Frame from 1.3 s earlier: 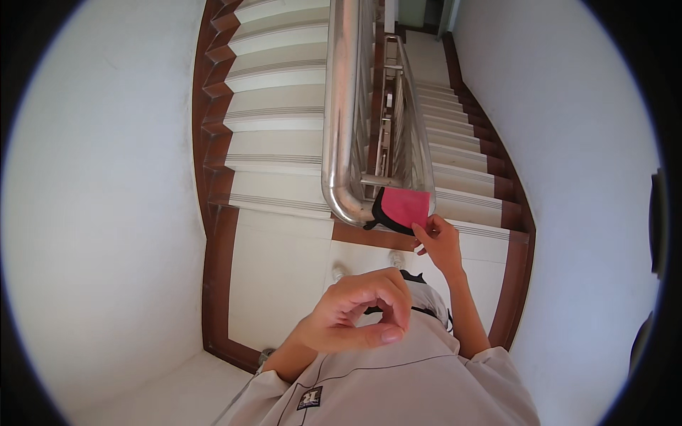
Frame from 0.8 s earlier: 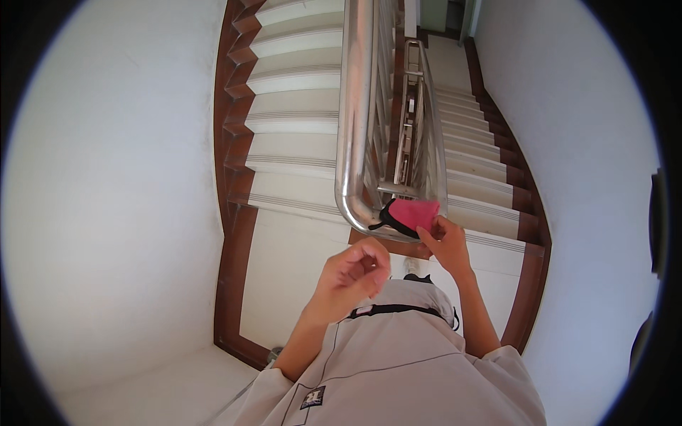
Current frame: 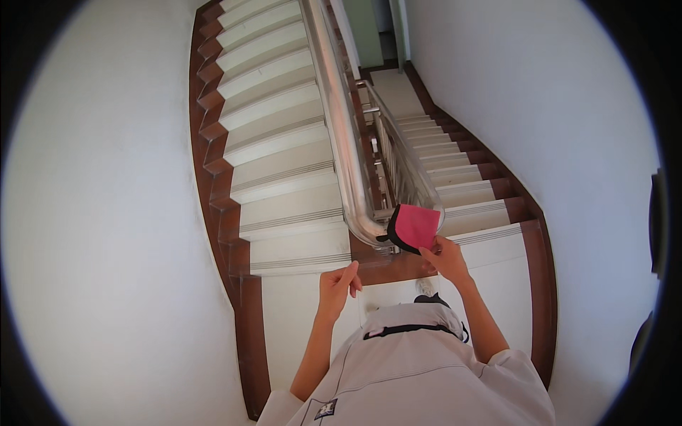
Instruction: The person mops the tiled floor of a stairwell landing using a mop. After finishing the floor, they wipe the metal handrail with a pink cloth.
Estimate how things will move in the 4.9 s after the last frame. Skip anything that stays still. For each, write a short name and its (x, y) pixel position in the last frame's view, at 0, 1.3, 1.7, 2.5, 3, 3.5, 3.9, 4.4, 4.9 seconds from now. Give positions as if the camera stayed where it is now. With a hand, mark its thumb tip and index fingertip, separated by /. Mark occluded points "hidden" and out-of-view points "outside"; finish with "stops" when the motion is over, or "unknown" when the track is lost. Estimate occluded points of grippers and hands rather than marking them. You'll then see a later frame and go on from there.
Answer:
pink cloth with black trim: (413, 227) (403, 228) (401, 231) (408, 225) (395, 224) (406, 221) (418, 218) (415, 216) (426, 213)
left hand: (355, 271)/(361, 276) (380, 265)/(369, 261) (350, 272)/(345, 267) (332, 258)/(333, 271) (334, 269)/(339, 275) (359, 290)/(367, 298) (376, 299)/(383, 301) (374, 276)/(377, 278) (336, 271)/(341, 273)
right hand: (423, 250)/(429, 252) (396, 254)/(397, 219) (401, 261)/(394, 225) (392, 245)/(399, 217) (376, 235)/(382, 215) (401, 233)/(401, 219) (415, 226)/(414, 219) (414, 227)/(413, 220) (428, 220)/(427, 212)

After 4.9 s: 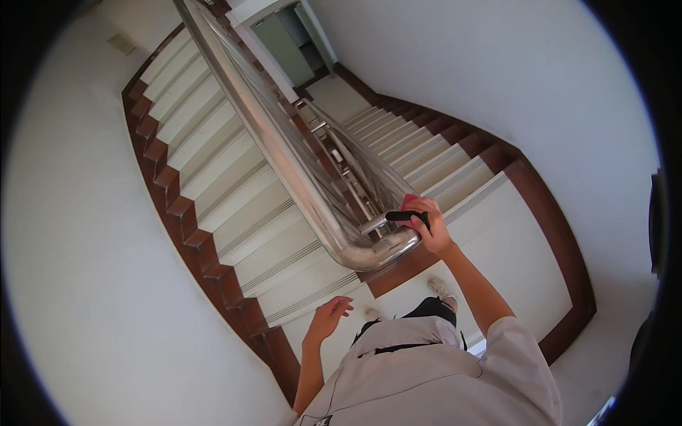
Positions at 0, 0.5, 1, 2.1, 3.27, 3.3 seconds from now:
pink cloth with black trim: (410, 213) (377, 243) (382, 236) (404, 204) (381, 240) (382, 240)
left hand: (346, 303)/(351, 302) (323, 317)/(331, 317) (330, 320)/(336, 319) (327, 297)/(335, 294) (273, 237)/(282, 243) (269, 232)/(277, 238)
right hand: (415, 219)/(411, 211) (360, 257)/(368, 243) (383, 247)/(381, 234) (408, 208)/(402, 202) (374, 253)/(379, 244) (373, 253)/(378, 244)

